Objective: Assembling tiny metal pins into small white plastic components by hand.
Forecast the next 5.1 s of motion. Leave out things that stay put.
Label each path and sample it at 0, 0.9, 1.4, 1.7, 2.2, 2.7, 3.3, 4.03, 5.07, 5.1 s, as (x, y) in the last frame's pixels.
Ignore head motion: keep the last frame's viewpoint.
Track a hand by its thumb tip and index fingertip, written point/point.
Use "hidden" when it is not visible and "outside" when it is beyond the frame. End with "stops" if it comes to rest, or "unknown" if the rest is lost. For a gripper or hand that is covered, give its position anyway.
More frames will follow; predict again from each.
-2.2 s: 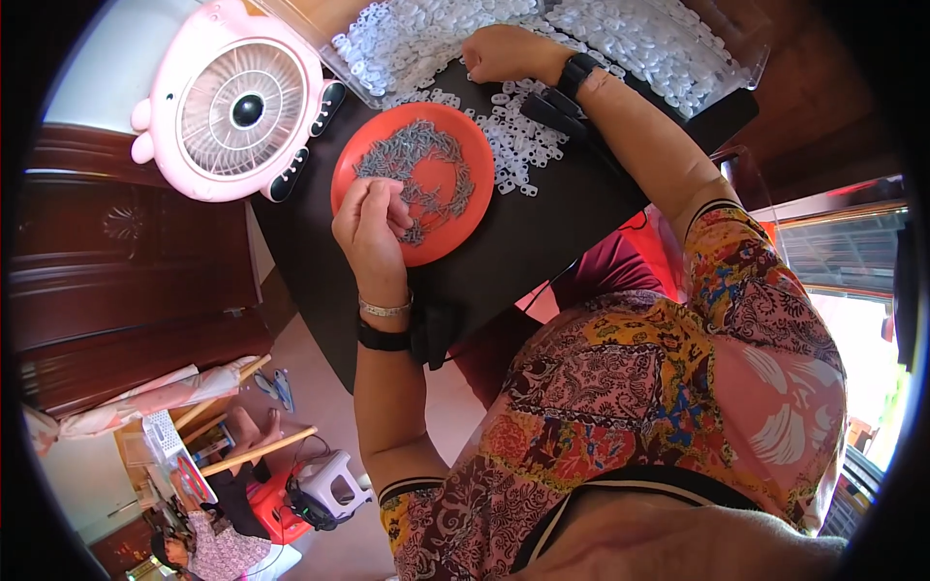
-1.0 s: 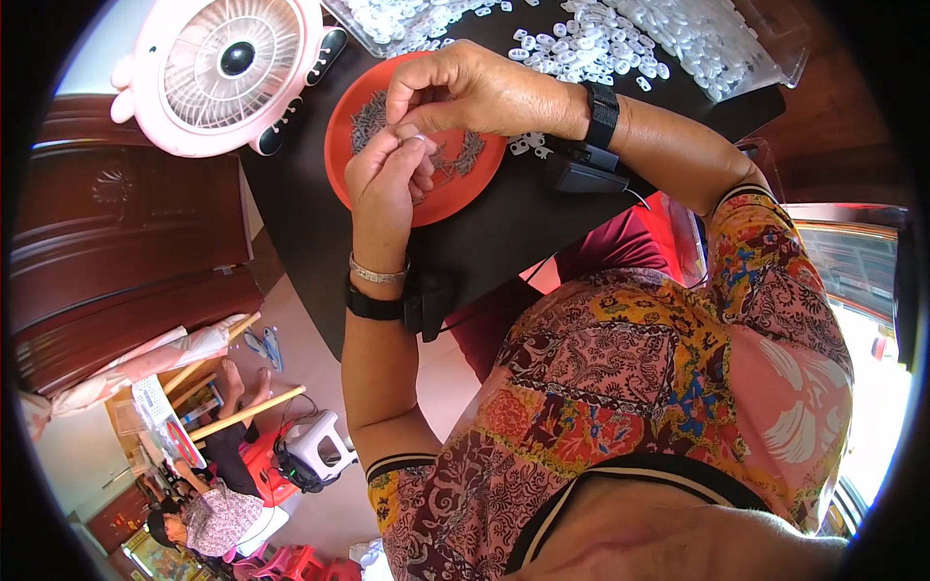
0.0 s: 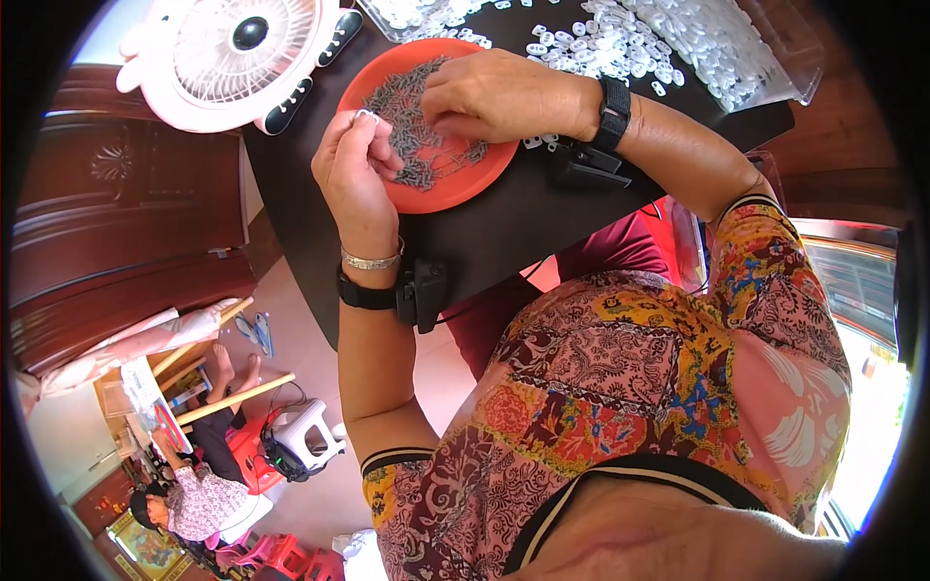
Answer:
small white plastic base piece: (366, 115) (398, 113) (424, 120) (402, 116) (416, 123) (412, 123) (415, 122) (387, 114) (406, 121) (407, 121)
tiny metal pin: hidden (417, 95) (412, 108) (412, 110) (416, 116) (415, 116) (419, 123) hidden hidden hidden
left hand: (364, 119)/(384, 129) (389, 116)/(411, 123) (424, 125)/(437, 127) (395, 122)/(420, 126) (407, 125)/(431, 135) (402, 127)/(423, 138) (413, 128)/(427, 136) (385, 120)/(403, 129) (402, 127)/(413, 146) (403, 127)/(414, 147)
right hand: (448, 127)/(443, 115) (423, 90)/(423, 97) (415, 103)/(425, 111) (414, 101)/(421, 116) (420, 115)/(444, 135) (421, 114)/(439, 132) (429, 128)/(432, 131) (413, 93)/(435, 107) (420, 100)/(421, 103) (420, 104)/(422, 107)

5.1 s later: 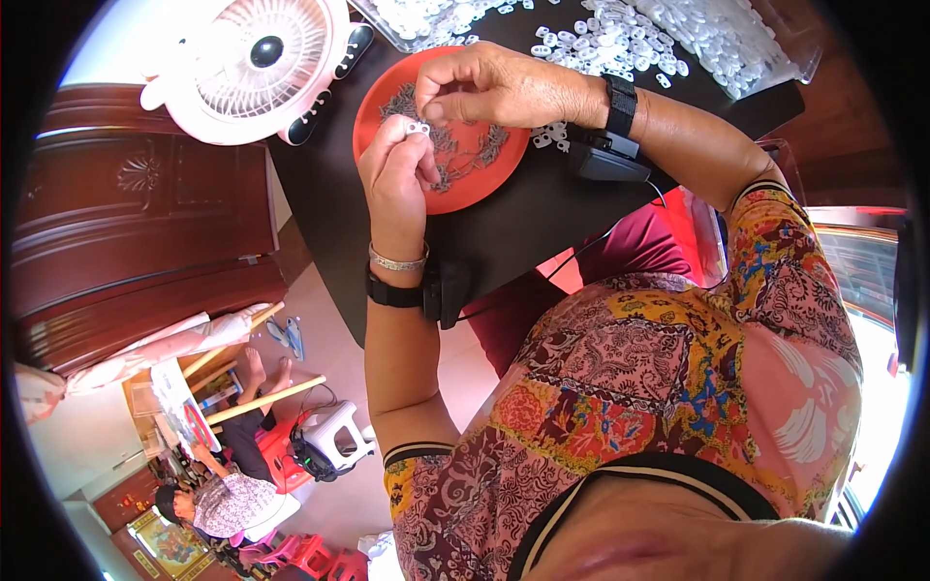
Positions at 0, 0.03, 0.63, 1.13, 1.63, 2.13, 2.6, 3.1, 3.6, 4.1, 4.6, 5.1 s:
right hand: (429, 108)/(431, 110) (430, 112)/(432, 114) (429, 109)/(433, 115) (429, 110)/(434, 116) (428, 108)/(433, 114) (428, 113)/(438, 117) (431, 110)/(442, 118) (429, 113)/(439, 118) (430, 114)/(440, 119) (428, 111)/(438, 119) (433, 121)/(449, 120) (424, 134)/(451, 133)

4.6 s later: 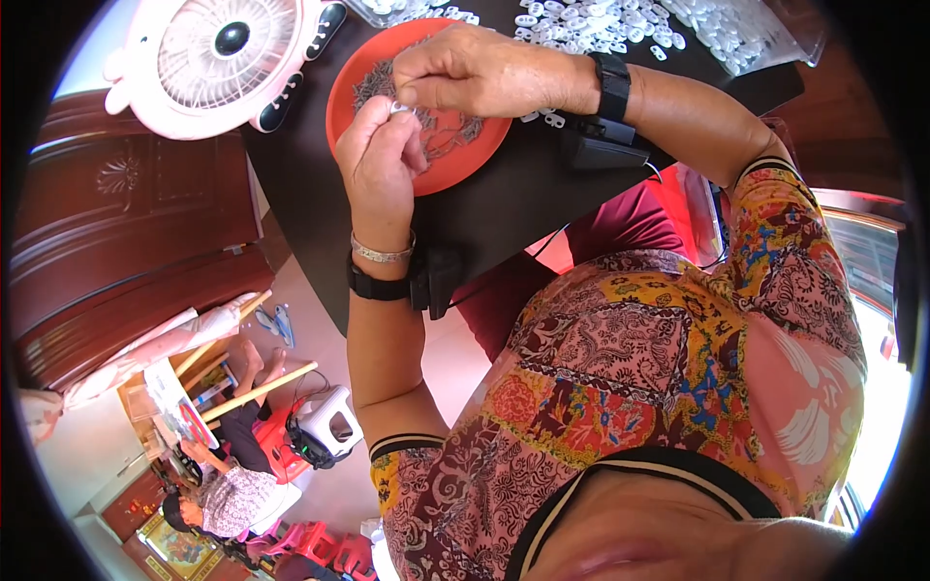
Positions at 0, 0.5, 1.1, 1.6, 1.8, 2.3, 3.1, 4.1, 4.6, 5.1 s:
small white plastic base piece: (401, 107) (398, 118) (394, 109) (395, 120) (397, 123) (346, 115) (357, 111) (370, 105) stops
left hand: (403, 116)/(409, 140) (398, 121)/(406, 144) (391, 114)/(400, 136) (392, 121)/(397, 148) (394, 125)/(396, 153) (345, 121)/(361, 131) (352, 113)/(373, 122) (369, 113)/(388, 122) (378, 108)/(395, 116) (371, 112)/(391, 116)
right hand: (406, 102)/(424, 100) (396, 117)/(426, 113) (401, 96)/(419, 95) (395, 111)/(415, 108) (393, 114)/(419, 108) (481, 8)/outside (506, 36)/(512, 19) (477, 31)/(486, 17) (414, 84)/(396, 81) (405, 75)/(390, 75)

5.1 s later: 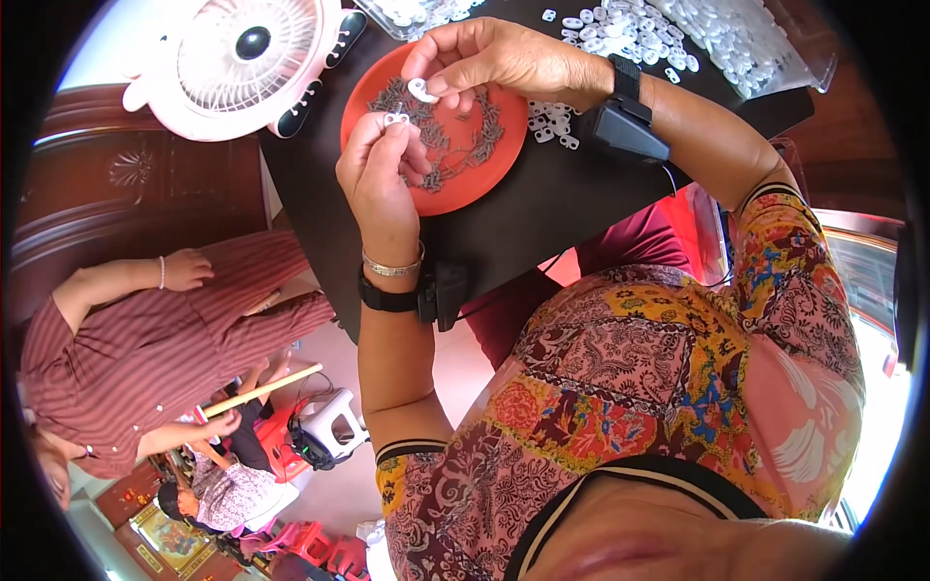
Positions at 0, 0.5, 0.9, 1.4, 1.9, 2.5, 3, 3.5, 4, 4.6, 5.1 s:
small white plastic base piece: (397, 119) (406, 128) (410, 124) (416, 120) (408, 114) (421, 117) (423, 123) (427, 126) (418, 121) hidden hidden
small white plastic cover piece: (423, 90) (417, 104) (416, 106) (415, 113) (407, 110) (421, 114) (423, 120) (427, 125) (418, 119) hidden hidden
left hand: (394, 124)/(413, 129) (404, 133)/(422, 146) (409, 129)/(427, 142) (414, 124)/(436, 126) (406, 123)/(430, 118) (403, 119)/(431, 106) (400, 121)/(430, 123) (407, 127)/(433, 144) (395, 119)/(421, 114) (376, 253)/(360, 203) (663, 441)/(648, 379)
right hand: (428, 90)/(413, 88) (429, 103)/(400, 101) (430, 107)/(401, 103) (431, 115)/(406, 111) (434, 120)/(410, 102) (432, 135)/(403, 110) (439, 146)/(412, 113) (438, 151)/(424, 122) (435, 154)/(401, 114) (411, 2)/outside outside

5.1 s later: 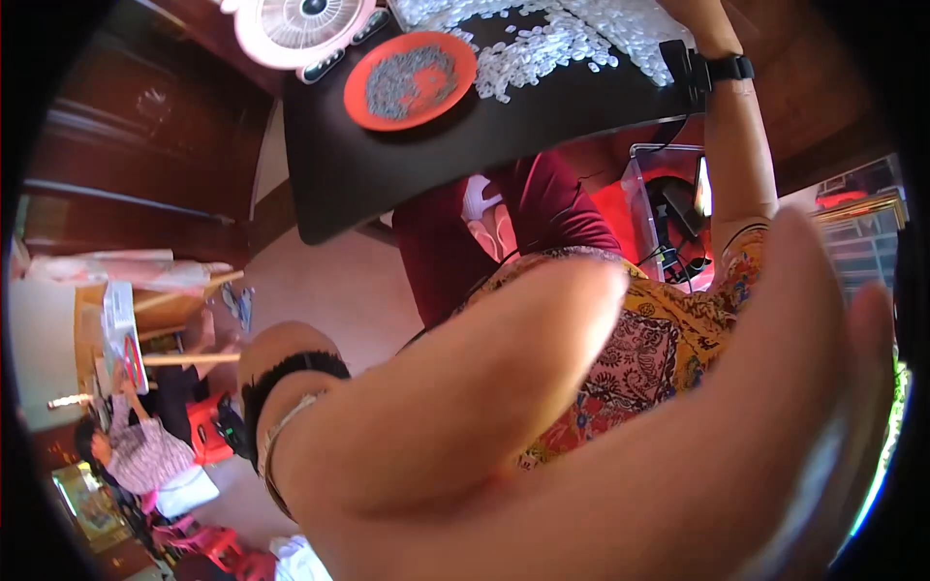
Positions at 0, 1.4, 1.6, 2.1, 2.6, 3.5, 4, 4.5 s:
red plate of metal pins: (410, 81) (399, 83) (408, 87) (411, 157) (418, 157) (419, 145) stops
left hand: (674, 233)/(616, 110) (401, 163)/(393, 125) (415, 169)/(406, 134) (408, 254)/(401, 225) (404, 246)/(397, 219) (416, 174)/(452, 185) (429, 205)/(444, 215) (367, 217)/(387, 224)
right hand: outside (496, 37)/(493, 25) (480, 32)/(472, 22) (480, 54)/(473, 47) (477, 55)/(477, 48) (445, 182)/(438, 170) (448, 215)/(439, 201) (453, 174)/(446, 159)

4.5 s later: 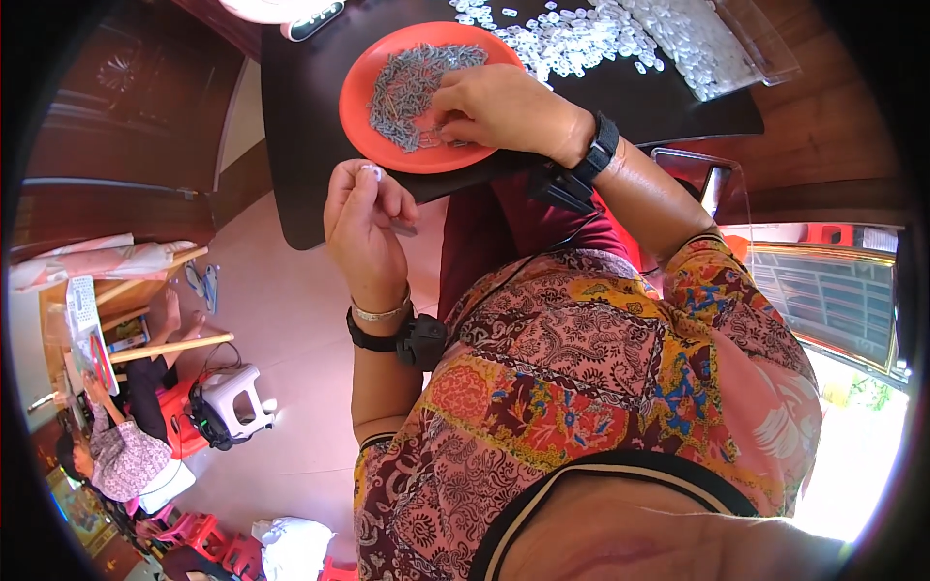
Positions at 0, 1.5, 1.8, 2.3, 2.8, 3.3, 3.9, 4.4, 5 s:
small white plastic base piece: (372, 171) (407, 111) (408, 105) (397, 103) (423, 136) (433, 146) (404, 155) (396, 150) (404, 153)
left hand: (362, 167)/(382, 176) (405, 113)/(406, 112) (404, 109)/(415, 111) (394, 103)/(403, 110) (418, 139)/(427, 148) (429, 151)/(438, 158) (400, 158)/(408, 164) (392, 150)/(406, 149) (395, 153)/(412, 151)
right hand: (450, 132)/(443, 117) (422, 74)/(426, 98) (410, 96)/(419, 114) (442, 93)/(440, 86) (448, 112)/(442, 118) (444, 140)/(449, 140) (529, 51)/(528, 46) (575, 24)/(580, 25) (570, 15)/(560, 5)

